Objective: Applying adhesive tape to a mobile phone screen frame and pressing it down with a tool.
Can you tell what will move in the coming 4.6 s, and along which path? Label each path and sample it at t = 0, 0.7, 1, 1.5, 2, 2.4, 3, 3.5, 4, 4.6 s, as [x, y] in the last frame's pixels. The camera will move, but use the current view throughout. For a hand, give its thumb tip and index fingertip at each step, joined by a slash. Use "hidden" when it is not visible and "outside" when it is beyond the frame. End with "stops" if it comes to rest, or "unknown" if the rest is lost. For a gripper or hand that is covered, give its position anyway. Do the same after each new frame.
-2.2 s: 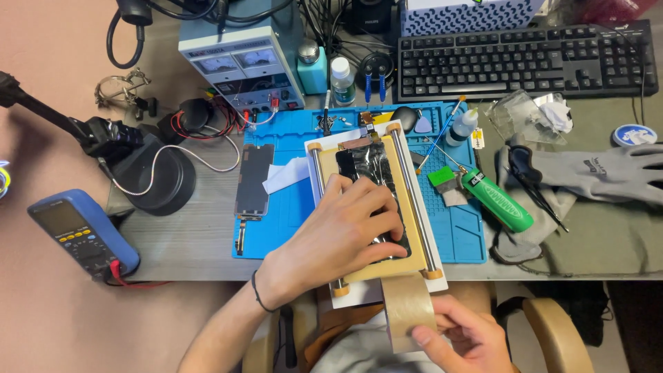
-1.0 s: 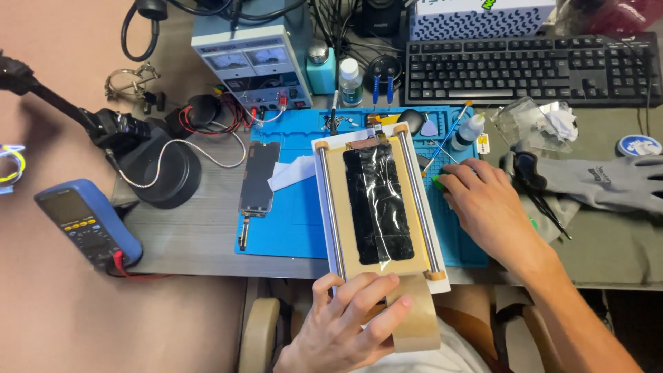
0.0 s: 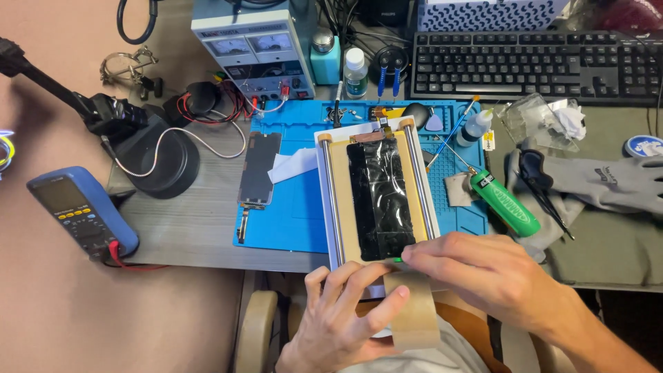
green razor blade scraper: [397, 260] [383, 260] [382, 264] [386, 265] [400, 265] [384, 264] [387, 267] [402, 269] [431, 254] [434, 246]
left hand: [422, 336]/[400, 290] [419, 333]/[401, 289] [422, 338]/[402, 287] [420, 346]/[401, 288] [422, 345]/[400, 290] [421, 346]/[401, 292] [421, 348]/[403, 290] [418, 340]/[399, 292] [419, 349]/[400, 291] [417, 354]/[392, 288]
right hand: [427, 272]/[412, 258] [411, 281]/[390, 262] [411, 282]/[392, 269] [423, 275]/[399, 261] [436, 276]/[415, 258] [417, 275]/[395, 262] [417, 278]/[401, 270] [442, 280]/[426, 272] [462, 260]/[451, 251] [447, 254]/[440, 232]

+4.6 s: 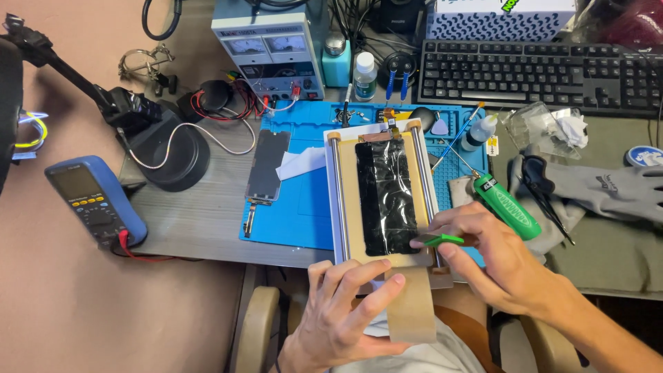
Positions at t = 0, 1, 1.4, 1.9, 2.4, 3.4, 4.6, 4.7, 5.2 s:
roll of clear brownish tape: [411, 306] [346, 295] [345, 308] [432, 303] [449, 309] [451, 273] [433, 279] [434, 280] [432, 318]
green razor blade scraper: [439, 239] [453, 263] [509, 205] [497, 291] [545, 360] [509, 269] [473, 305] [469, 285] [475, 324]
left hand: [419, 344]/[397, 279] [345, 347]/[328, 260] [361, 361]/[316, 274] [453, 300]/[447, 341] [393, 310]/[409, 266] [394, 269]/[389, 283] [349, 204]/[343, 215] [317, 184]/[315, 200] [331, 120]/[325, 128]
right hand: [451, 249]/[445, 228] [451, 268]/[419, 251] [505, 194]/[509, 192] [499, 302]/[517, 292] [541, 354]/[516, 332] [514, 271]/[525, 284] [473, 304]/[496, 321] [467, 299]/[490, 299] [474, 315]/[487, 328]

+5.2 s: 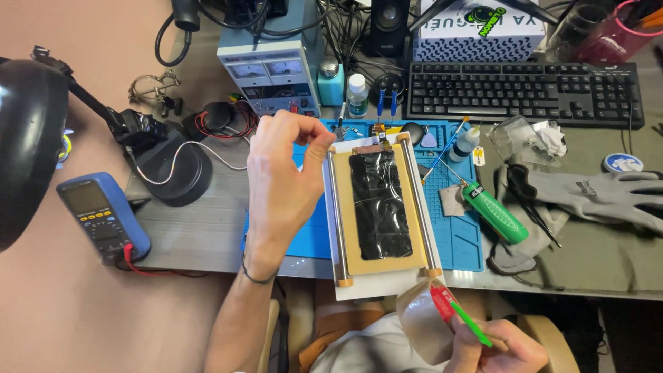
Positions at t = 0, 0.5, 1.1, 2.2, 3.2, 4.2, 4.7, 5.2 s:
roll of clear brownish tape: [429, 319] [392, 335] [387, 337] [390, 322] [395, 324] stops
green razor blade scraper: [470, 323] [428, 354] [435, 361] [437, 332] [443, 337] [443, 330] stops
left hand: [327, 133]/[322, 141] [344, 154]/[332, 161] [358, 143]/[349, 151] [371, 146]/[351, 149] [380, 158]/[362, 147] stops
right hand: [469, 314]/[482, 327] [426, 355]/[438, 362] [436, 362]/[444, 354] [440, 332]/[446, 329] [448, 333]/[452, 329] stops

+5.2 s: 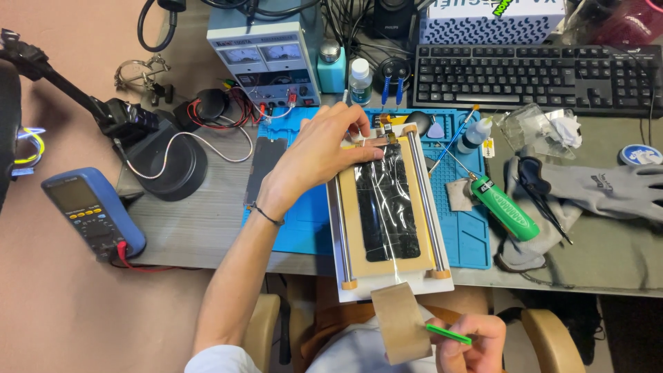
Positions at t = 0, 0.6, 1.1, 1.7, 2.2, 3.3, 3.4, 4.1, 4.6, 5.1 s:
green razor blade scraper: [448, 334] [445, 331] [446, 334] [452, 331] [450, 328] [398, 270] [399, 271] [410, 273] [399, 273] [390, 275]
left hand: [383, 155]/[363, 144] [381, 155]/[366, 108] [386, 251]/[389, 237] outside/[384, 286] [413, 357]/[385, 307] [409, 371]/[383, 317] [412, 371]/[383, 317] [421, 365]/[384, 316] stops
right hand: [453, 337]/[457, 330] [451, 337]/[455, 328] [453, 337]/[454, 329] [459, 338]/[462, 329] [456, 336]/[461, 324] [416, 270]/[406, 265] [414, 275]/[408, 267] [417, 284]/[428, 280] [411, 278]/[413, 274] [404, 285]/[403, 278]

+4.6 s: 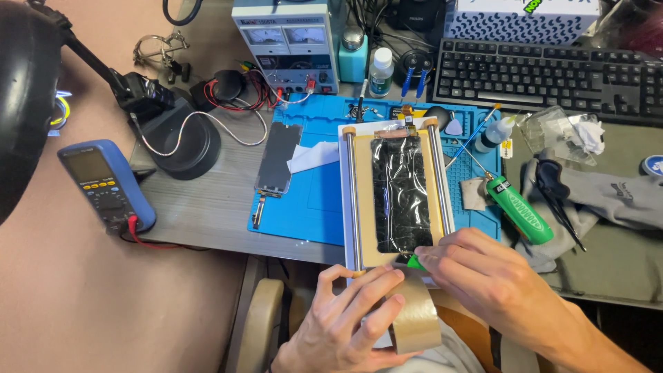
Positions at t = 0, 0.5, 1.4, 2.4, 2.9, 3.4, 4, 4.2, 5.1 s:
roll of clear brownish tape: [413, 314] [414, 315] [418, 318] [434, 322] [411, 344] [281, 164] [232, 155] [227, 153] [227, 153]
green razor blade scraper: [413, 262] [404, 263] [404, 245] [386, 248] [438, 230] [495, 239] [494, 236] [486, 227] [429, 197]
left hand: [430, 350]/[396, 301] [429, 352]/[398, 300] [432, 355]/[399, 304] [416, 330]/[422, 308] [381, 368]/[385, 329] [292, 188]/[271, 147] [241, 171]/[222, 134] [274, 174]/[261, 149] [360, 147]/[361, 140]
right hand: [425, 268]/[428, 264] [417, 274]/[417, 267] [420, 253]/[412, 240] [407, 255]/[396, 250] [443, 240]/[449, 223] [506, 246]/[520, 229] [504, 242]/[519, 227] [496, 234]/[509, 216] [441, 202]/[439, 193]

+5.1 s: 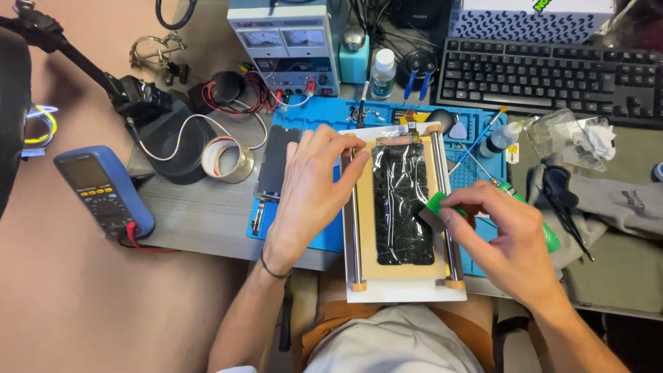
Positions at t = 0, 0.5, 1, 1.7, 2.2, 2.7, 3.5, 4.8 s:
green razor blade scraper: [435, 208] [424, 198] [436, 198] [413, 192] [396, 165] [392, 178] [382, 176] [395, 277]
left hand: [364, 155]/[364, 148] [383, 140]/[377, 142] [377, 144]/[379, 141] [379, 150]/[384, 142] [391, 147]/[386, 140] stops
right hand: [448, 214]/[446, 205] [431, 226]/[430, 203] [448, 204]/[447, 196] [428, 197]/[425, 191] [413, 169]/[404, 164] [414, 188]/[400, 182] [406, 174]/[389, 175] [419, 288]/[402, 269]

